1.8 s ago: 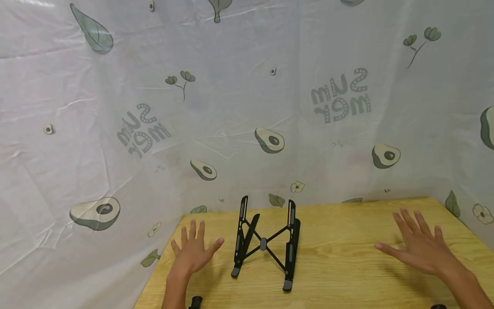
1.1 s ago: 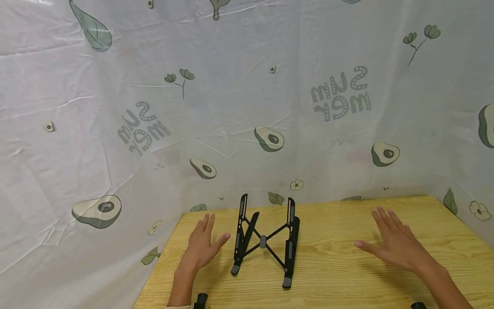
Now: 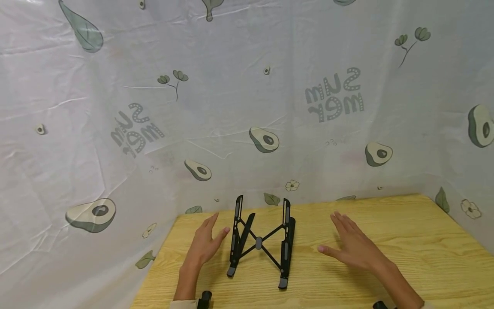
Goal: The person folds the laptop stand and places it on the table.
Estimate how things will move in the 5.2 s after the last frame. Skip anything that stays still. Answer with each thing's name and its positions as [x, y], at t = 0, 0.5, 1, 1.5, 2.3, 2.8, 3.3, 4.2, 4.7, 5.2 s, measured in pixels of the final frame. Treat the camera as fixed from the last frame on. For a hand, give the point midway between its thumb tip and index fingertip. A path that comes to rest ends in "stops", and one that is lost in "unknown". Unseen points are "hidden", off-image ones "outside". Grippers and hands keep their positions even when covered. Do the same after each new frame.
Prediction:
left hand: [219, 220] [225, 220] [228, 220] [231, 220] [233, 223] [233, 225] [233, 225] [234, 224] stops
right hand: [319, 230] [302, 229] [290, 231] [283, 229] stops

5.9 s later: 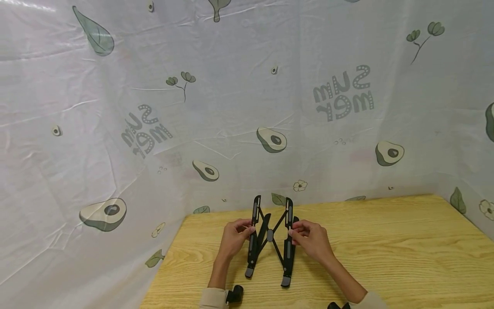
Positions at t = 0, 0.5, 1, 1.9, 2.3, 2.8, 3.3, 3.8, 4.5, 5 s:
left hand: [250, 226] [253, 226] [255, 226] [257, 226] [259, 226] [261, 226] [266, 227] stops

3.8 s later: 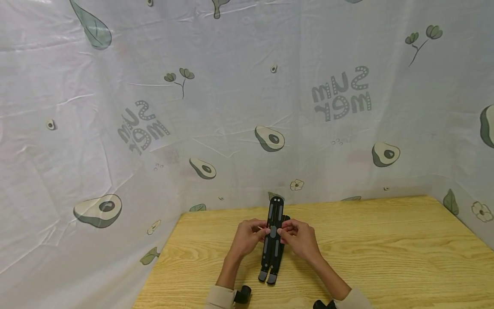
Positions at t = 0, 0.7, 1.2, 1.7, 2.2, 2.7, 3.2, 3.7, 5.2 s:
left hand: [265, 227] [266, 228] [266, 228] [266, 228] [266, 228] [266, 232] [265, 237] [263, 243] [261, 253]
right hand: [273, 229] [273, 229] [273, 229] [274, 229] [275, 229] [274, 230] [275, 228] [274, 224] [276, 210]

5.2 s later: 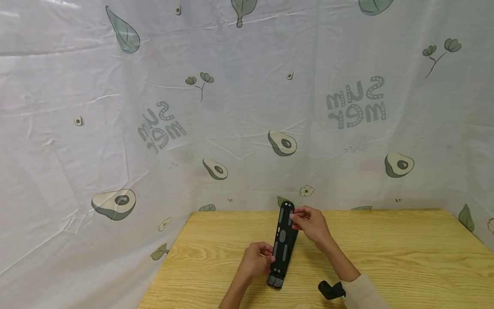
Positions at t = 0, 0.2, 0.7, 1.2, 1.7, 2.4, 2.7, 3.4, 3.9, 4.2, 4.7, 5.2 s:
left hand: [269, 256] [269, 254] [269, 253] [268, 251] [268, 249] [267, 243] [267, 241] [268, 238] [268, 237] [269, 236] [268, 237] [270, 240]
right hand: [286, 213] [287, 214] [291, 215] [293, 216] [294, 217] [297, 218] [297, 219] [297, 222] [298, 224] [298, 224] [301, 227] [311, 228]

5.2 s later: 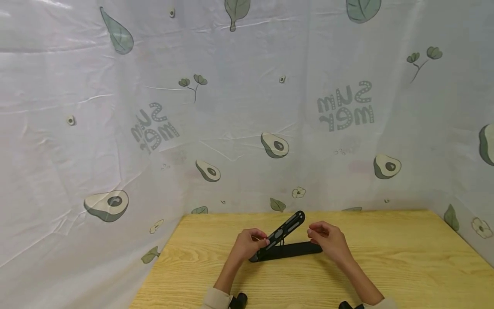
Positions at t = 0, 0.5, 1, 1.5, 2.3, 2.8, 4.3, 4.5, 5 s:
right hand: [302, 228] [308, 230] [306, 234] [307, 236] [311, 241] [313, 244] [314, 254] stops

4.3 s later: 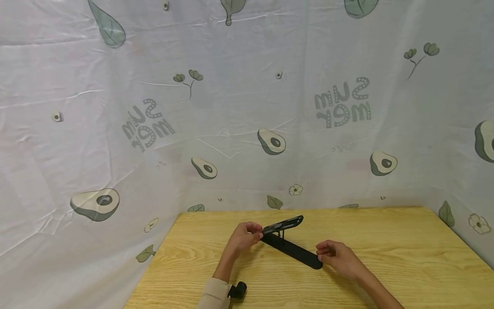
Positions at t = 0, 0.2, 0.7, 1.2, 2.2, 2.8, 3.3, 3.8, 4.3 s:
left hand: [257, 233] [258, 231] [259, 230] [260, 228] [262, 225] [262, 225] [263, 224] stops
right hand: [311, 252] [310, 253] [309, 255] [307, 258] [301, 266] [295, 271] [288, 277] [284, 282] [282, 284]

